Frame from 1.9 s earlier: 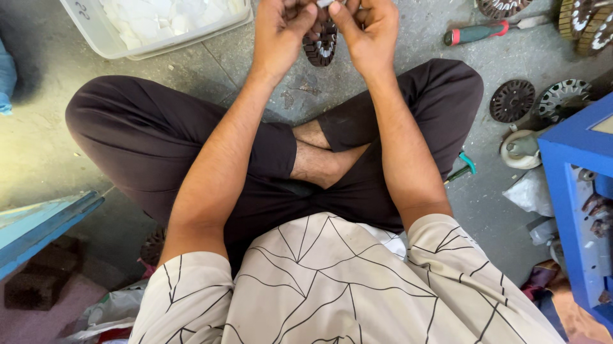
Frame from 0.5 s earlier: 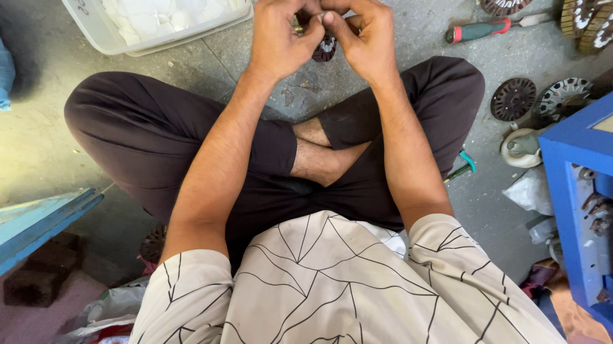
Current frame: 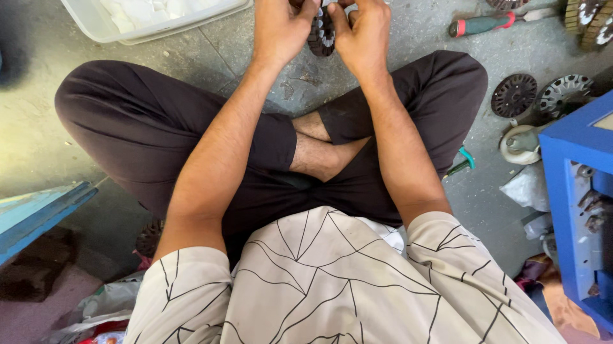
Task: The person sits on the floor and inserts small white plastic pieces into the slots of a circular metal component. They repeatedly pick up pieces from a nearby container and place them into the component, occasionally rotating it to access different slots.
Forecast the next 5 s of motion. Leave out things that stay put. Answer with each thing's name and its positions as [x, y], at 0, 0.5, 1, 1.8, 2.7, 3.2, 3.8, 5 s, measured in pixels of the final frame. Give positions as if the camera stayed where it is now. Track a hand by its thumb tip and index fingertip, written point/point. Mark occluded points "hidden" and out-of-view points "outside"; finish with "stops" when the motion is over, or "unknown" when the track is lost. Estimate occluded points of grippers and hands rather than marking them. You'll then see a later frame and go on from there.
small white plastic piece: hidden hidden hidden [349, 22] outside outside outside [324, 10]
left hand: outside/[310, 0] outside [308, 10]/outside [340, 24]/[346, 6] outside outside [319, 6]/[319, 3] [306, 7]/outside
right hand: [332, 3]/[340, 3] [326, 8]/outside [327, 9]/[327, 3] outside [330, 1]/outside outside [340, 1]/outside [326, 11]/[331, 4]

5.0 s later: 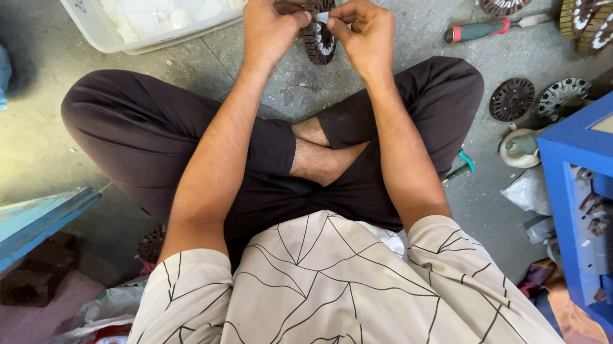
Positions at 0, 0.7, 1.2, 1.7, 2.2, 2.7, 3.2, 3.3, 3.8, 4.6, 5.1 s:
small white plastic piece: hidden hidden [341, 13] outside outside outside [320, 12] [324, 11] [325, 10] [322, 15] [322, 22]
left hand: [305, 14]/[303, 3] [295, 25]/outside [332, 20]/[327, 10] outside [327, 1]/outside outside [317, 10]/[315, 13] [318, 13]/[318, 11] [314, 7]/[313, 7] [303, 11]/[302, 2] [307, 23]/[305, 5]
right hand: [325, 18]/[329, 11] [324, 19]/[325, 15] [337, 29]/outside [326, 12]/outside outside/[341, 0] outside [327, 15]/outside [327, 13]/[326, 3] [330, 15]/[332, 5] [328, 16]/[328, 14] [322, 17]/[323, 16]

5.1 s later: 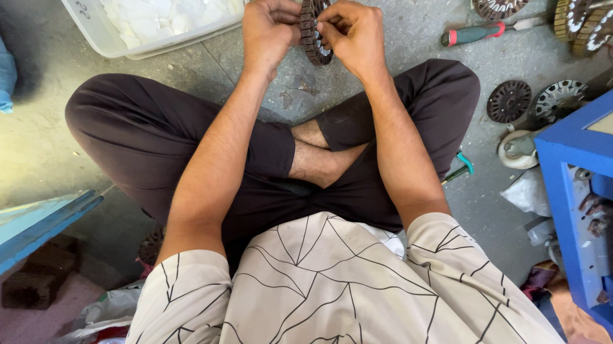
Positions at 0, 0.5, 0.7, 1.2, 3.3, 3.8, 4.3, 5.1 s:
left hand: [306, 28]/[304, 11] [299, 30]/[302, 12] [300, 31]/[304, 13] [310, 32]/[312, 13] outside/[306, 8] [314, 0]/outside outside [335, 13]/[332, 4]
right hand: [320, 22]/[321, 21] [321, 23]/[322, 24] [323, 24]/[323, 23] [335, 27]/[336, 23] unknown

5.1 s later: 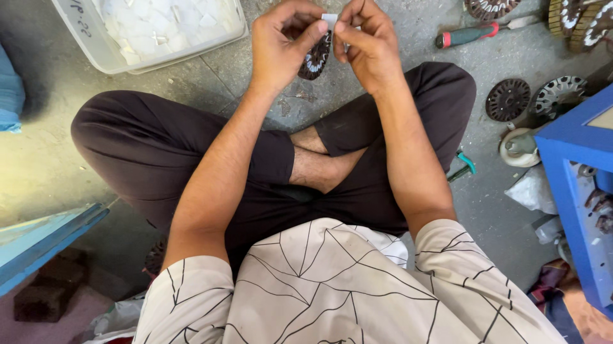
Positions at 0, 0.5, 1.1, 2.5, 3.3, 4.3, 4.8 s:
round slotted metal stator with shaft: [315, 54] [315, 54] [315, 54] [307, 42] [308, 40] [312, 54] [312, 54]
small white plastic piece: [329, 20] [327, 18] [317, 28] [309, 32] hidden hidden hidden
left hand: [325, 23]/[321, 15] [323, 20]/[319, 16] [311, 28]/[308, 26] [299, 17]/[294, 20] [290, 40]/[289, 18] [300, 16]/[295, 18] [313, 18]/[308, 17]
right hand: [342, 23]/[346, 21] [336, 20]/[337, 14] [320, 31]/[322, 19] [314, 38]/[317, 21] [317, 37]/[314, 28] [312, 38]/[324, 19] [327, 20]/[330, 15]

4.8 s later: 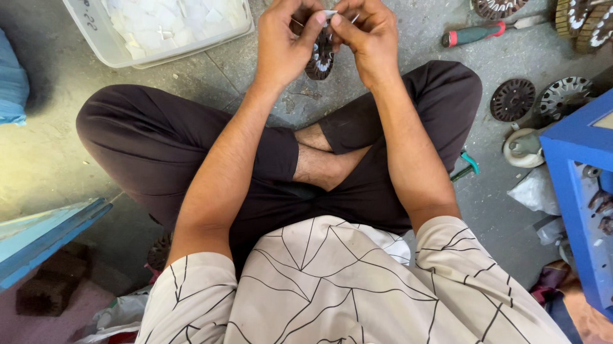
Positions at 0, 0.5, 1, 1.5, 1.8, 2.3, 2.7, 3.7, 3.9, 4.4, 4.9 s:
small white plastic piece: [329, 13] [328, 25] [332, 15] [321, 30] [320, 31] [319, 33] [316, 36] hidden hidden hidden hidden
left hand: [322, 14]/[317, 13] [320, 22]/[318, 23] [317, 26]/[312, 17] [308, 19]/[301, 17] [309, 17]/[302, 16] [309, 17]/[301, 19] [309, 18]/[303, 19] [319, 18]/[316, 12] [322, 18]/[318, 12] [317, 24]/[315, 25] [318, 24]/[311, 17]
right hand: [336, 17]/[339, 11] [333, 19]/[338, 22] [334, 22]/[336, 12] [324, 34]/[326, 27] [324, 39]/[324, 34] [320, 40]/[324, 26] [323, 38]/[325, 34] [336, 21]/[341, 11] [339, 17]/[338, 15] [331, 23]/[334, 24] [336, 20]/[337, 12]

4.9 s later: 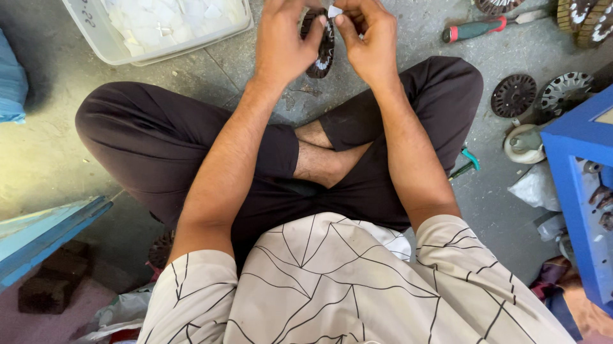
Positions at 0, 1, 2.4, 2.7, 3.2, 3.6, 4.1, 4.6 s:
round slotted metal stator with shaft: [321, 45] [312, 37] [316, 39] [314, 36] [315, 36] [315, 35] [315, 30] [327, 19]
left hand: [318, 20]/[311, 13] [300, 17]/[299, 17] [294, 35]/[299, 19] [294, 35]/[299, 19] [268, 28]/[282, 18] [265, 17]/[251, 27] [311, 51]/[302, 53] outside
right hand: [336, 15]/[337, 8] [321, 31]/[322, 26] [370, 98]/[375, 91] [565, 311]/[596, 326] [461, 173]/[465, 171] [308, 74]/[322, 17] [306, 78]/[319, 7] [327, 41]/[341, 10]

